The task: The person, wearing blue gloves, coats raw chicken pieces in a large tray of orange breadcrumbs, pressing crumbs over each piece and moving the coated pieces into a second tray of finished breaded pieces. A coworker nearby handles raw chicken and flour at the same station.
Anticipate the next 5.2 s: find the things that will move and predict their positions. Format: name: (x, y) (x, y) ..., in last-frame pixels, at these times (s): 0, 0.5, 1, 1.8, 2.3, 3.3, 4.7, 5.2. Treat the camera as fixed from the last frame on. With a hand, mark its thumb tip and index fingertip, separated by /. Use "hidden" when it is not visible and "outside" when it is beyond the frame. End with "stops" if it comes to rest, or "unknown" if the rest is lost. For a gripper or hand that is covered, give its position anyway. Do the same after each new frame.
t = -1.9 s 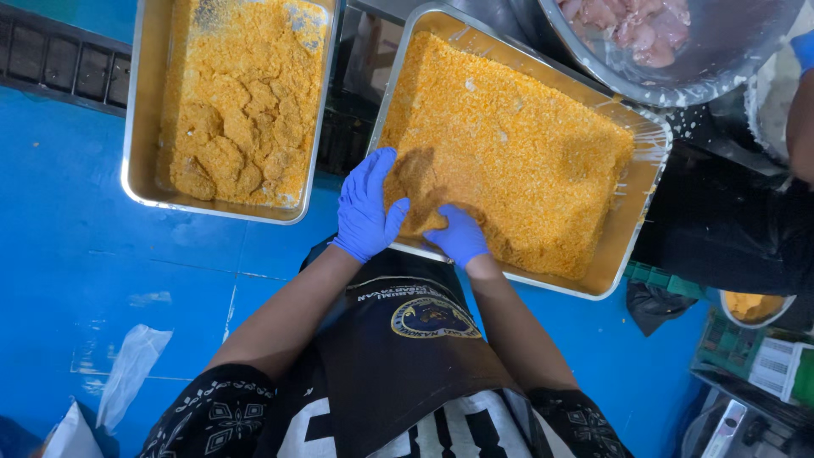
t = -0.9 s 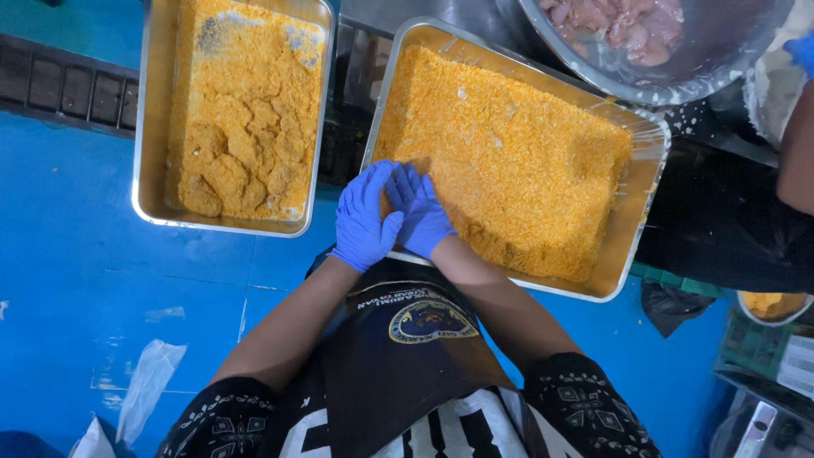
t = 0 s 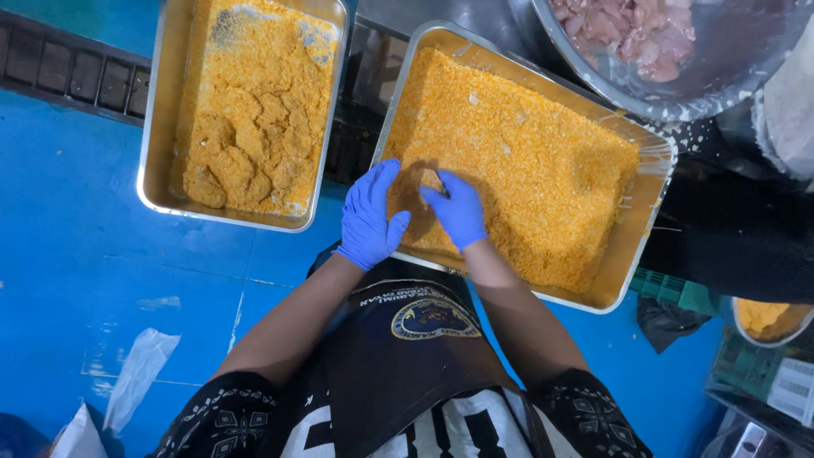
breaded chicken piece: (420, 186) (414, 187) (416, 193) (423, 191) (323, 159) hidden hidden hidden
left hand: (411, 212)/(389, 163) (409, 214)/(388, 166) (406, 218)/(385, 169) (411, 219)/(400, 179) (430, 239)/(410, 226) (408, 256)/(399, 240) (391, 226)/(389, 190) (392, 223)/(376, 176)
right hand: (424, 188)/(431, 172) (403, 227)/(410, 182) (428, 201)/(433, 191) (436, 192)/(442, 181) (346, 153)/(346, 137) (554, 234)/(551, 232) (436, 232)/(442, 203) (453, 235)/(454, 218)

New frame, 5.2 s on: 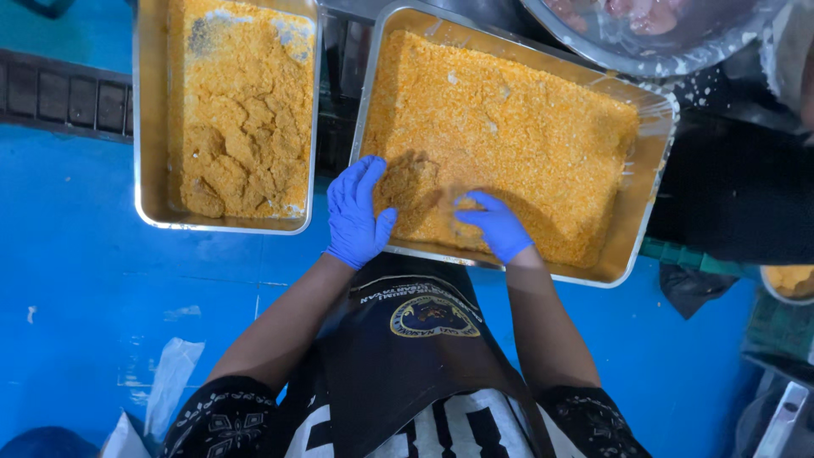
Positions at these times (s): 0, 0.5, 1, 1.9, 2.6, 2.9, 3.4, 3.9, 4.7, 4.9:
breaded chicken piece: (410, 184) (402, 183) (404, 169) (414, 183) (397, 182) (403, 168) (404, 180) (409, 180) (456, 160) (416, 134)
left hand: (398, 210)/(376, 162) (398, 209)/(378, 162) (400, 209)/(379, 161) (396, 209)/(373, 162) (400, 208)/(378, 161) (399, 208)/(378, 160) (400, 208)/(381, 159) (402, 208)/(382, 160) (411, 213)/(404, 202) (414, 216)/(403, 211)
right hand: (462, 215)/(461, 198) (416, 216)/(422, 169) (387, 220)/(384, 174) (424, 190)/(427, 174) (405, 209)/(407, 156) (397, 222)/(389, 174) (415, 197)/(415, 180) (430, 205)/(420, 172) (488, 150)/(495, 157) (457, 121)/(453, 126)

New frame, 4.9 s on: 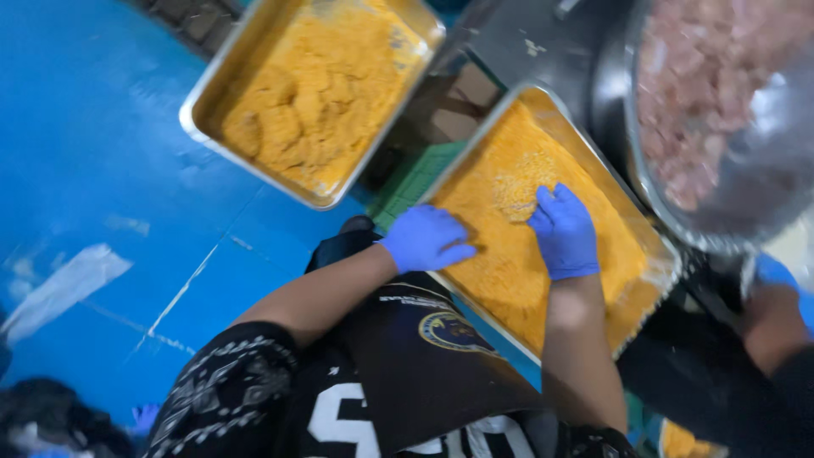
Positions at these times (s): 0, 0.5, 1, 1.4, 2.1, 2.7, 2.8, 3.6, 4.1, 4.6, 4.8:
breaded chicken piece: (519, 193) (327, 83) hidden hidden hidden hidden hidden hidden hidden hidden hidden
breaded chicken piece: hidden hidden hidden hidden hidden (611, 294) (592, 283) (517, 262) (526, 257) stops
left hand: (470, 254)/(458, 245) (470, 243)/(464, 231) (471, 251)/(454, 243) (449, 257)/(446, 251) (443, 252)/(442, 246) (446, 248)/(445, 244) stops
right hand: (537, 198)/(532, 200) (353, 69)/(351, 65) (515, 217)/(515, 208) (554, 296)/(539, 305) (559, 283)/(543, 267) (542, 273)/(550, 270) (519, 268)/(542, 264) (503, 273)/(500, 265) (529, 289)/(515, 275) (522, 296)/(517, 286) (518, 300)/(518, 292)

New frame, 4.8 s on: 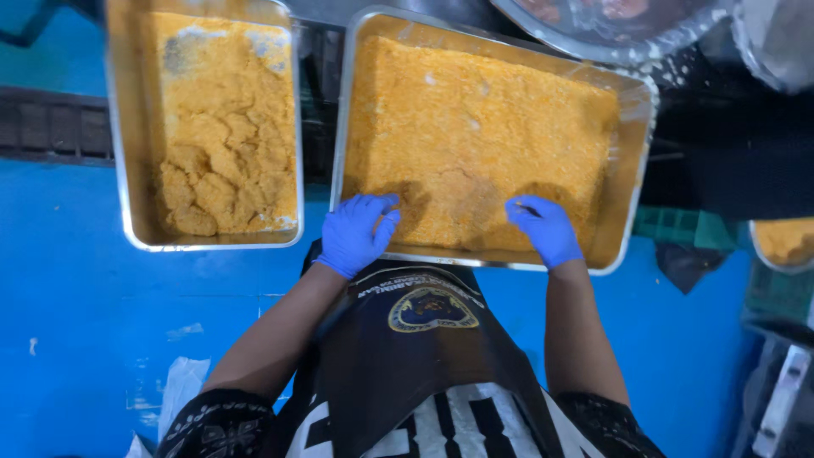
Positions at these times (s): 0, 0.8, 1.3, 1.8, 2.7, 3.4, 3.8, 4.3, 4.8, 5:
breaded chicken piece: (458, 195) (458, 195) (434, 198) (447, 190) (471, 175) (338, 155) (205, 208) hidden hidden hidden
left hand: (398, 218)/(395, 203) (397, 216)/(393, 207) (398, 219)/(394, 205) (397, 221)/(396, 206) (406, 214)/(399, 207) (413, 210)/(401, 209) (414, 207)/(403, 204) (411, 226)/(401, 223) (406, 227)/(402, 221) (401, 226)/(399, 221)
right hand: (514, 215)/(512, 206) (449, 215)/(457, 172) (405, 221)/(425, 171) (410, 224)/(414, 173) (487, 169)/(489, 156) (417, 119)/(415, 116) (294, 132)/(287, 109) (574, 170)/(587, 167) (605, 173)/(583, 179) (592, 177)/(572, 181)

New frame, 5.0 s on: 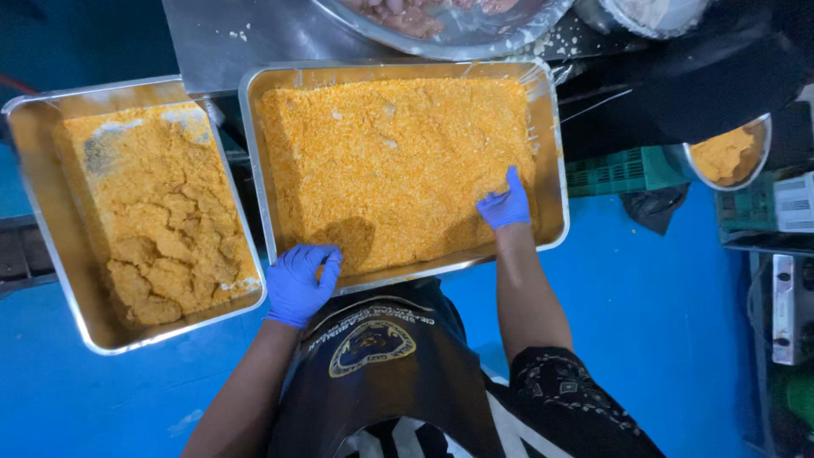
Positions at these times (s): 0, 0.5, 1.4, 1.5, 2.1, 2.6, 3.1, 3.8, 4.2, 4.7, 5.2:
breaded chicken piece: hidden (441, 198) (397, 209) (384, 209) (397, 206) (397, 213) hidden hidden (371, 205) (377, 209) (386, 213)
right hand: (512, 158)/(497, 166) (456, 189)/(457, 185) (387, 194)/(399, 186) (383, 199)/(394, 187) (400, 226)/(402, 204) (414, 238)/(409, 213) (371, 242)/(379, 195) (344, 251)/(328, 209) (373, 218)/(365, 190) (384, 226)/(380, 202) (406, 223)/(408, 202)

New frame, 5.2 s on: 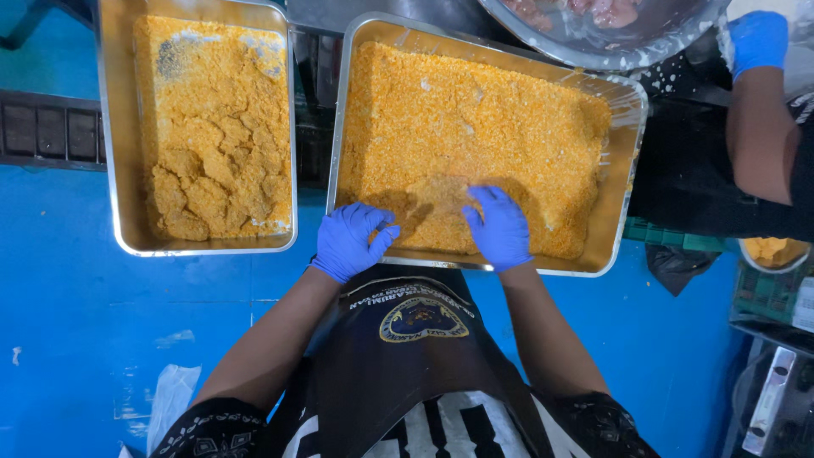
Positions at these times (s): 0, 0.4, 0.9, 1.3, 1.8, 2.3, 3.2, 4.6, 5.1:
breaded chicken piece: (445, 196) (437, 193) (427, 191) (437, 186) (456, 159) (212, 108) hidden hidden hidden
left hand: (397, 232)/(388, 220) (397, 230)/(389, 220) (397, 228)/(388, 219) (402, 228)/(390, 217) (405, 226)/(393, 216) (407, 213)/(392, 211) (393, 234)/(388, 229) (390, 228)/(386, 222) (393, 226)/(387, 220)
right hand: (463, 212)/(470, 191) (420, 223)/(440, 174) (429, 205)/(434, 176) (447, 214)/(447, 182) (460, 166)/(470, 154) (221, 103)/(218, 64) (602, 150)/(587, 135) (470, 221)/(484, 200) (426, 228)/(448, 195)

